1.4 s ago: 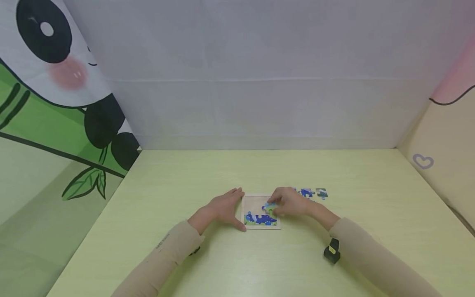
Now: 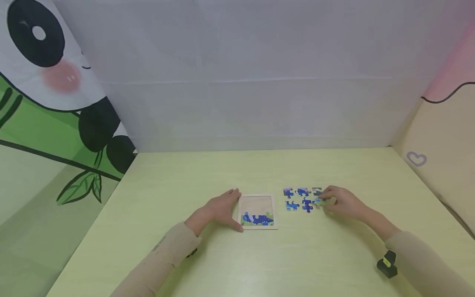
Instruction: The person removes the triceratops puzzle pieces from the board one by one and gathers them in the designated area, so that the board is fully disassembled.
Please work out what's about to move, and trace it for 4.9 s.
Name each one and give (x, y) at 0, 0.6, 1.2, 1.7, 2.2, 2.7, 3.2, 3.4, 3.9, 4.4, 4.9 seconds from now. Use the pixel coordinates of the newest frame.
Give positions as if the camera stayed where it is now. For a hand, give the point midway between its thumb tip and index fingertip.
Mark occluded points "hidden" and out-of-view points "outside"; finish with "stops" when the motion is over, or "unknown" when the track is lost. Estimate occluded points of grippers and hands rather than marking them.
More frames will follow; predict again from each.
green and blue corner puzzle piece: (246, 219) (246, 219) (246, 219) (246, 219) (246, 219) (246, 219) (247, 219) (248, 219) (246, 218) (246, 218) (252, 211)
right hand: (314, 202) (317, 205) (314, 204) (287, 202) (255, 210) (242, 217) (241, 218) (242, 218) (240, 216) (239, 213) (246, 208)

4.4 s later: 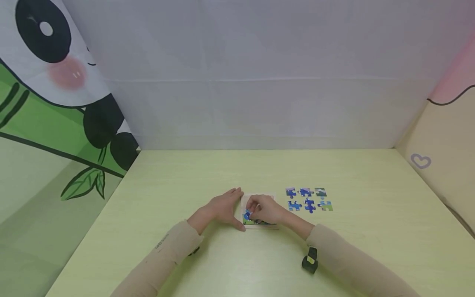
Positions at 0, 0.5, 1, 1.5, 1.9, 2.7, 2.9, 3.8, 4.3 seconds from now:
green and blue corner puzzle piece: (248, 217) (255, 211) (279, 209) (295, 218) (297, 220) (296, 220) (296, 220) hidden hidden
right hand: (241, 213) (248, 208) (274, 206) (289, 213) (290, 215) (290, 214) (289, 213) (253, 214) (253, 218)

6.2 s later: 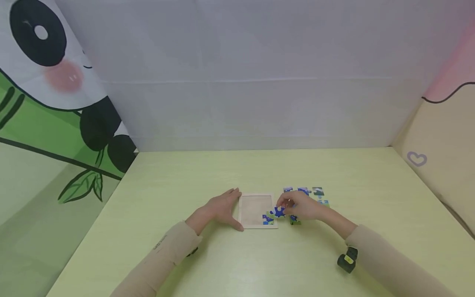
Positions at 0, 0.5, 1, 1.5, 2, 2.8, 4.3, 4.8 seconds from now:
dark blue edge puzzle piece: (278, 212) (303, 211) (311, 217) stops
right hand: (274, 210) (299, 209) (306, 213) (305, 214) (305, 215) (294, 211) (261, 217) (261, 215)

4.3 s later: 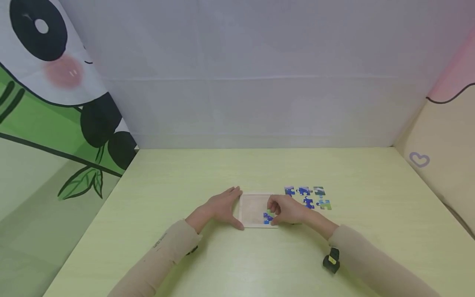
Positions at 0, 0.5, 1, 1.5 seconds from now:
blue corner puzzle piece with green patch: (269, 218) (269, 218) (277, 215) (308, 209)
right hand: (262, 217) (262, 214) (272, 210) (301, 208)

